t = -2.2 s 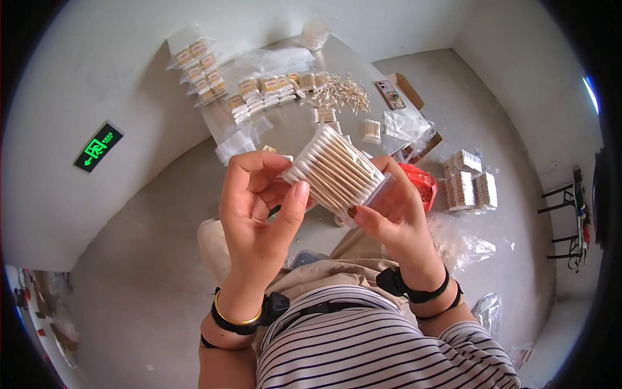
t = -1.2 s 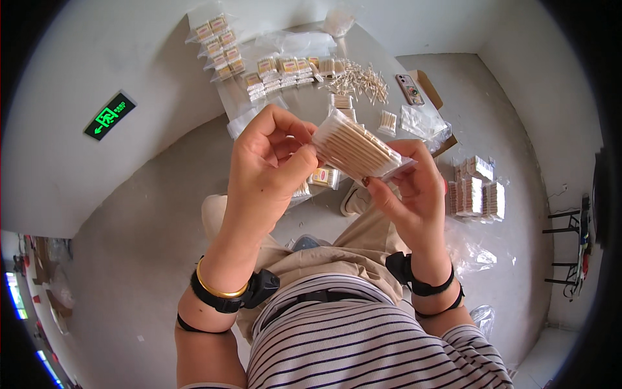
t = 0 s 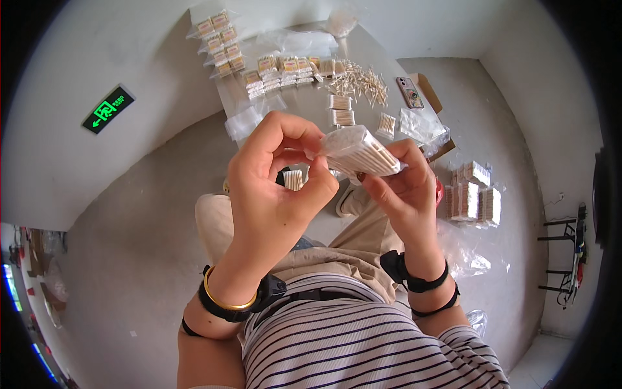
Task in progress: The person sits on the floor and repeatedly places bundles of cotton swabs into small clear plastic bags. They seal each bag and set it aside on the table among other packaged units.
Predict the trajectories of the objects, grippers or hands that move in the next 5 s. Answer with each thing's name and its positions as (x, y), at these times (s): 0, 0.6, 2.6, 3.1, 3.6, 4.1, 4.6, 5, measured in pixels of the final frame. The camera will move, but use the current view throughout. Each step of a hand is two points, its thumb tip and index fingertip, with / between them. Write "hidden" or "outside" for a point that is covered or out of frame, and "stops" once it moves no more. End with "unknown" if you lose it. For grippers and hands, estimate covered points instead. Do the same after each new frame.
clear bag of cotton swabs: (360, 153) (343, 145) (344, 152) (349, 158) (350, 150) (356, 155) (341, 245) (336, 289)
left hand: (325, 161)/(317, 143) (311, 148)/(294, 129) (322, 152)/(305, 122) (332, 162)/(313, 125) (331, 156)/(313, 127) (344, 157)/(305, 118) (330, 228)/(308, 201) (324, 284)/(307, 261)
right hand: (364, 179)/(372, 157) (364, 167)/(339, 146) (347, 156)/(344, 120) (354, 158)/(351, 132) (357, 151)/(357, 123) (368, 154)/(362, 123) (346, 231)/(343, 209) (336, 287)/(332, 263)

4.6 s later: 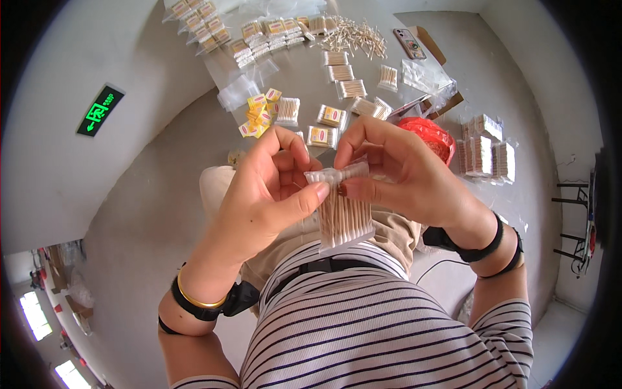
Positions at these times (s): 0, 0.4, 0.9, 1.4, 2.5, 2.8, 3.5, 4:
clear bag of cotton swabs: (343, 206) (345, 257) (343, 281) (345, 286) (345, 248) (335, 227) (323, 200) (314, 182)
left hand: (328, 187)/(301, 160) (330, 252)/(311, 228) (329, 274)/(320, 255) (329, 279)/(319, 262) (342, 262)/(324, 236) (327, 242)/(314, 226) (318, 232)/(307, 194) (308, 210)/(295, 180)
right hand: (348, 190)/(341, 165) (344, 255)/(338, 227) (339, 280)/(335, 260) (333, 283)/(334, 265) (345, 251)/(343, 228) (347, 232)/(341, 201) (342, 190)/(338, 156) (324, 174)/(333, 148)

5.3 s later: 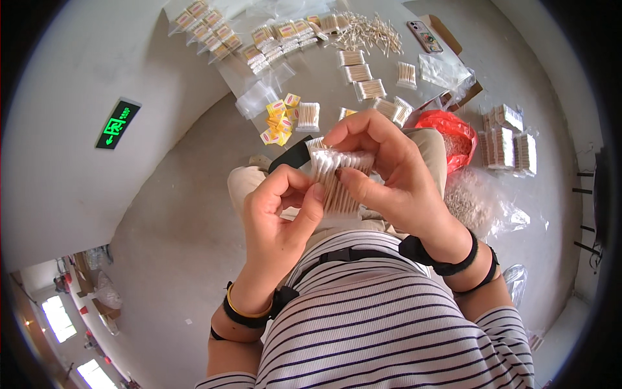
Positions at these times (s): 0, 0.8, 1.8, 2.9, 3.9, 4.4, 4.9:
clear bag of cotton swabs: (340, 182) (351, 210) (362, 260) (373, 270) (377, 248) (369, 248) (373, 252)
left hand: (321, 187)/(314, 198) (329, 196)/(319, 175) (346, 272)/(337, 258) (355, 287)/(347, 271) (353, 261)/(349, 254) (349, 252)/(346, 234) (355, 259)/(343, 250)
right hand: (346, 175)/(331, 138) (350, 193)/(334, 161) (363, 263)/(354, 247) (374, 280)/(370, 266) (385, 264)/(370, 234) (369, 253)/(360, 230) (377, 269)/(358, 236)

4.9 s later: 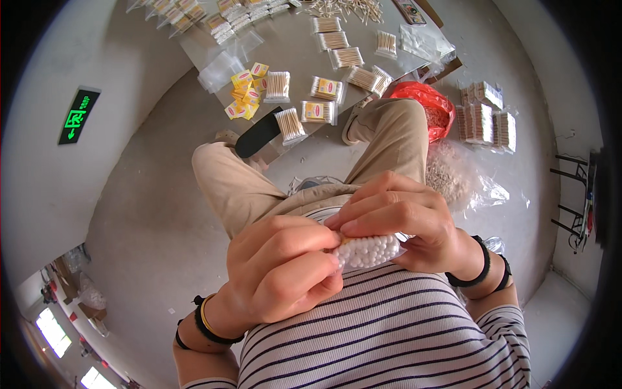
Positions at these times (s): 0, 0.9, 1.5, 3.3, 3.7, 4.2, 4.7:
clear bag of cotton swabs: (367, 249) (358, 245) (332, 178) (281, 150) (274, 143) (267, 137) (303, 143)
left hand: (346, 255)/(334, 252) (339, 257)/(310, 245) (328, 220)/(313, 196) (227, 143)/(234, 153) (249, 146)/(236, 154) (254, 148)/(247, 150) (288, 152)/(268, 139)
right hand: (375, 270)/(348, 229) (358, 268)/(343, 225) (358, 180)/(335, 134) (324, 121)/(325, 125) (314, 134)/(312, 121) (306, 138)/(304, 107) (324, 143)/(314, 110)

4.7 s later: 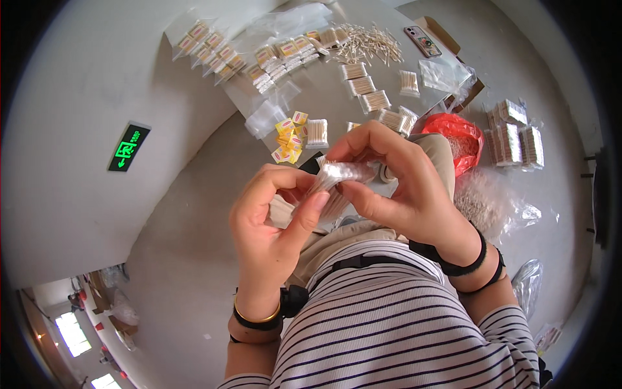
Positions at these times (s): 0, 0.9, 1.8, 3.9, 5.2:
clear bag of cotton swabs: (333, 188) (347, 189) (341, 181) (336, 184) (272, 181)
left hand: (324, 194)/(309, 185) (327, 194)/(322, 180) (329, 203)/(306, 174) (265, 200)/(272, 112) (266, 196)/(258, 153)
right hand: (347, 187)/(340, 163) (362, 184)/(349, 162) (351, 195)/(347, 170) (364, 125)/(335, 142) (312, 188)/(318, 179)

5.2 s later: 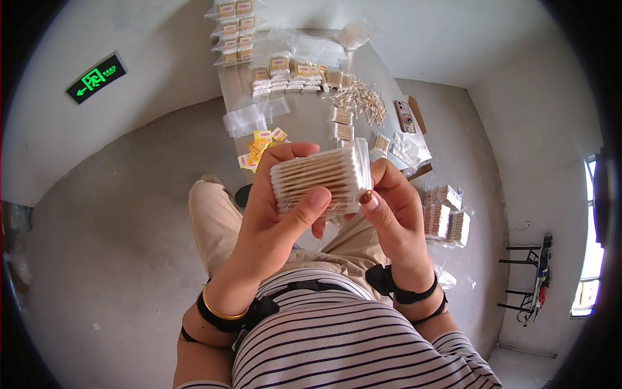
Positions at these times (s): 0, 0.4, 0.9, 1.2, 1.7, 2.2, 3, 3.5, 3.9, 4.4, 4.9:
clear bag of cotton swabs: (322, 180) (325, 184) (323, 175) (326, 193) (333, 202) (342, 202) (347, 197) (347, 201) (343, 207) (346, 199) (348, 186)
left hand: (324, 190)/(311, 149) (324, 219)/(303, 144) (290, 187)/(274, 156) (313, 197)/(302, 171) (315, 203)/(309, 181) (317, 203)/(311, 184) (322, 197)/(312, 176) (321, 197)/(318, 180) (319, 185)/(315, 165) (331, 207)/(314, 181) (316, 222)/(308, 194)
right hand: (363, 198)/(359, 193) (371, 195)/(362, 192) (352, 211)/(361, 180) (328, 199)/(343, 143) (334, 198)/(346, 150) (336, 202)/(355, 154) (340, 197)/(339, 168) (343, 200)/(340, 167) (351, 203)/(346, 169) (361, 197)/(364, 166) (374, 192)/(381, 160)

